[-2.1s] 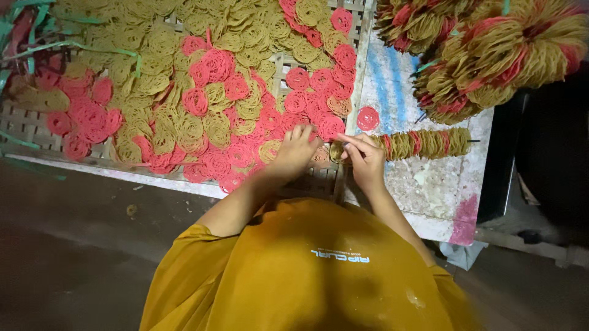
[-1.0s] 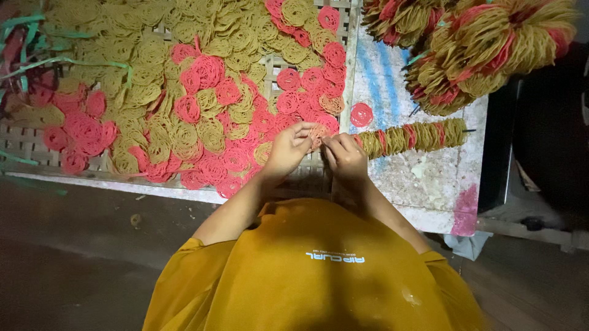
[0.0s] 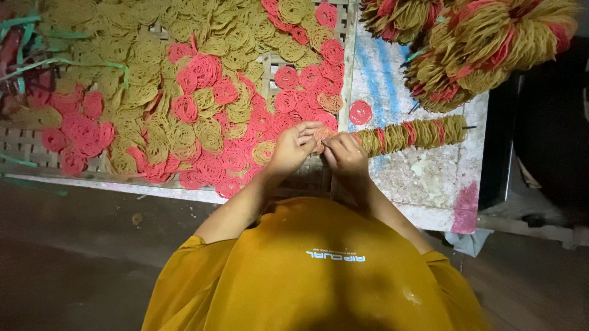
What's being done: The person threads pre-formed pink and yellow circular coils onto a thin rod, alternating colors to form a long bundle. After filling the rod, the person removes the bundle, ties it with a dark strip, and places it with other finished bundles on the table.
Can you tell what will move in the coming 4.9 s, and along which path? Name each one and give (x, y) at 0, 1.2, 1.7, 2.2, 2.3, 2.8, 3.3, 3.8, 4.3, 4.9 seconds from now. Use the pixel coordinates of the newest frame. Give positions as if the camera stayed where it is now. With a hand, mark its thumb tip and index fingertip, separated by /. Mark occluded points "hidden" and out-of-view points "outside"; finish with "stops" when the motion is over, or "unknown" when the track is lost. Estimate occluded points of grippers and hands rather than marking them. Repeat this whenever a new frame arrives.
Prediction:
pale orange coil: (321, 139) (326, 140) (328, 136) (332, 144) (335, 149) (327, 149) (330, 149) hidden hidden hidden
yellow coil: hidden hidden hidden hidden hidden hidden (292, 111) (320, 128) (331, 134) (332, 154)
left hand: (315, 140)/(322, 124) (320, 148)/(334, 123) (323, 143)/(328, 129) (326, 135)/(332, 133) (328, 135)/(334, 130) (240, 109)/(232, 89) (283, 102)/(290, 100) (310, 121)/(318, 117) (323, 136)/(334, 123) (333, 142)/(339, 133)
right hand: (327, 146)/(327, 142) (338, 137)/(340, 132) (335, 140)/(337, 139) (345, 142)/(341, 133) (357, 140)/(345, 136) (338, 139)/(331, 139) (331, 137)/(331, 133) (332, 137)/(333, 134) (334, 137)/(336, 135) (335, 141)/(335, 132)

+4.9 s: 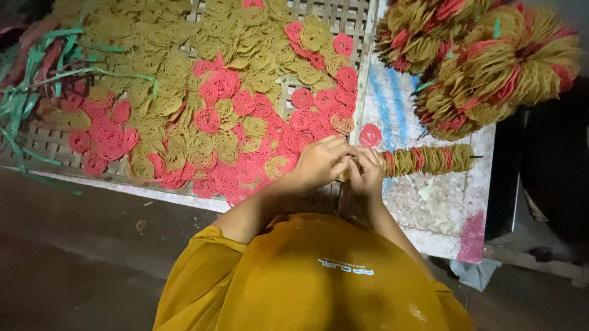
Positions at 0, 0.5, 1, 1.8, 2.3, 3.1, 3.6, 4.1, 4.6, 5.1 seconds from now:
yellow coil: hidden hidden (324, 114) (343, 148) (337, 166) (330, 170) hidden hidden hidden hidden
yellow coil: hidden hidden hidden hidden hidden (267, 112) (333, 148) (343, 162) (342, 169) hidden
pink coil: hidden hidden hidden hidden hidden hidden hidden hidden (300, 114) (335, 143)
left hand: (346, 160)/(353, 152) (271, 82)/(273, 72) (313, 107)/(321, 100) (338, 147)/(350, 142) (341, 153)/(344, 149) (262, 122)/(265, 117) (326, 154)/(331, 144) (345, 153)/(345, 151) (298, 120)/(303, 106) (326, 142)/(335, 132)
right hand: (348, 160)/(349, 151) (347, 156)/(344, 156) (345, 149)/(347, 149) (347, 150)/(349, 150) (344, 155)/(346, 151) (336, 158)/(335, 157) (341, 154)/(345, 154) (357, 158)/(357, 146) (349, 157)/(349, 155) (344, 151)/(347, 152)

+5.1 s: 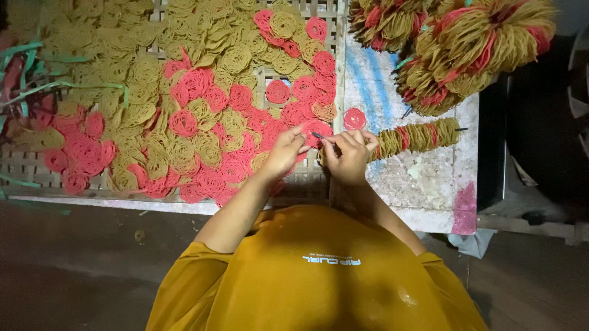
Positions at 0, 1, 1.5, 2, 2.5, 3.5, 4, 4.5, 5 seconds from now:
string of yellow and pink coils on a dark strip: (397, 141) (393, 140) (391, 140) (393, 140) (398, 139) (411, 146) (399, 155) (406, 154) (330, 144)
pink coil: (316, 133) (325, 143) (324, 149) (322, 148) hidden hidden hidden hidden hidden
pink coil: hidden hidden (293, 111) (295, 105) (317, 129) (331, 144) (325, 165) (339, 155) (243, 149)
left hand: (306, 133)/(314, 122) (325, 135)/(329, 127) (293, 123)/(285, 104) (295, 112)/(291, 102) (308, 132)/(312, 124) (324, 153)/(328, 148) (309, 172)/(312, 170) (334, 159)/(337, 154) (205, 140)/(196, 133)
right hand: (323, 141)/(327, 141) (330, 145)/(332, 134) (333, 138)/(330, 139) (326, 139)/(326, 136) (324, 138)/(327, 140) (370, 149)/(373, 148) (478, 134)/(481, 134) (491, 132)/(491, 130) (442, 115)/(450, 109)

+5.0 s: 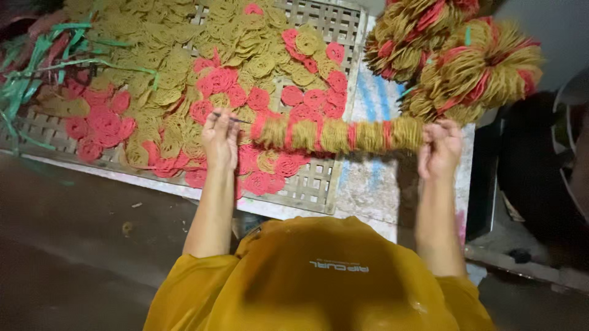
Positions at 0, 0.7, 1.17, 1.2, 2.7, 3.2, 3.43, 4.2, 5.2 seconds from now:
string of yellow and pink coils on a dark strip: (336, 135) (281, 124) (277, 107) (275, 107) (266, 110) (271, 108) (266, 108) stops
pink coil: (258, 127) (215, 118) (204, 105) (203, 105) (248, 101) (256, 102) (257, 100) (199, 96) (251, 96)
left hand: (225, 115)/(218, 109) (180, 103)/(181, 101) (175, 96)/(178, 91) (174, 96)/(177, 91) (273, 86)/(275, 89) (284, 85)/(290, 86) (280, 79)/(287, 79) (168, 82)/(171, 78) (281, 81)/(286, 83)
right hand: (436, 123)/(444, 119) (365, 133)/(364, 130) (365, 101)/(365, 104) (363, 101)/(363, 104) (276, 73)/(275, 71) (282, 80)/(282, 74) (284, 86)/(284, 78) (341, 84)/(342, 86) (285, 73)/(286, 64)

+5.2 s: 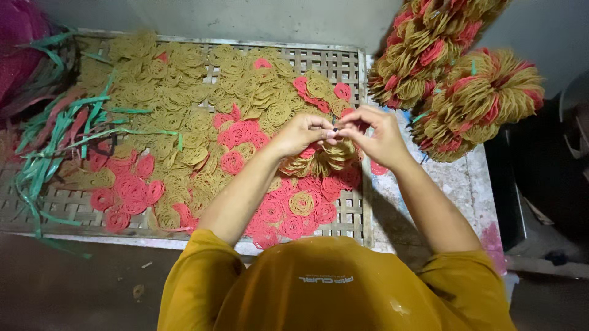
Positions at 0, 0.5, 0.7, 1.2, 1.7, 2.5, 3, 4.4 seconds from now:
string of yellow and pink coils on a dark strip: (321, 160) (327, 157) (326, 162) (309, 164) (305, 154) (318, 171) (329, 172) (330, 173)
left hand: (332, 134)/(335, 135) (329, 139)/(336, 130) (324, 146)/(333, 138) (319, 138)/(324, 135) (287, 128)/(293, 122) (321, 132)/(324, 130) (312, 149)/(316, 145) (322, 155)/(331, 153)
right hand: (344, 130)/(345, 121) (342, 120)/(344, 123) (329, 123)/(331, 127) (319, 153)/(323, 141) (320, 165)/(317, 162) (335, 135)/(332, 131) (333, 145)/(328, 144) (357, 155)/(353, 154)

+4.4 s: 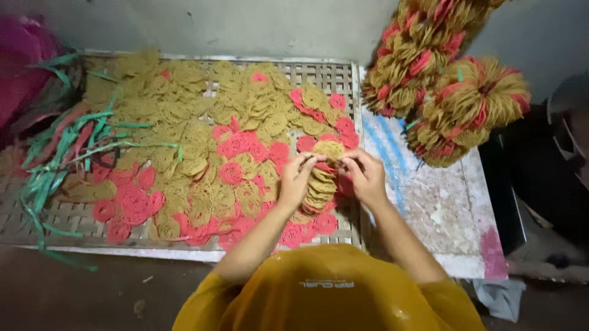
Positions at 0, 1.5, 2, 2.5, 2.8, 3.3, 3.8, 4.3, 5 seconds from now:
string of yellow and pink coils on a dark strip: (322, 177) (318, 176) (310, 175) (310, 169) (313, 158) (314, 165) (319, 178) (318, 185) (312, 180)
left hand: (314, 160)/(322, 158) (329, 148)/(331, 147) (321, 153)/(317, 148) (313, 143)/(315, 142) (283, 141)/(290, 145) (303, 146)/(305, 143) (307, 154)/(312, 148) (314, 161)/(318, 159) (311, 157)/(315, 157)
right hand: (347, 158)/(343, 158) (335, 144)/(333, 142) (326, 143)/(325, 142) (328, 157)/(327, 154) (342, 148)/(341, 147) (332, 147)/(329, 145) (325, 153)/(326, 151) (329, 151)/(328, 148) (320, 162)/(318, 154)

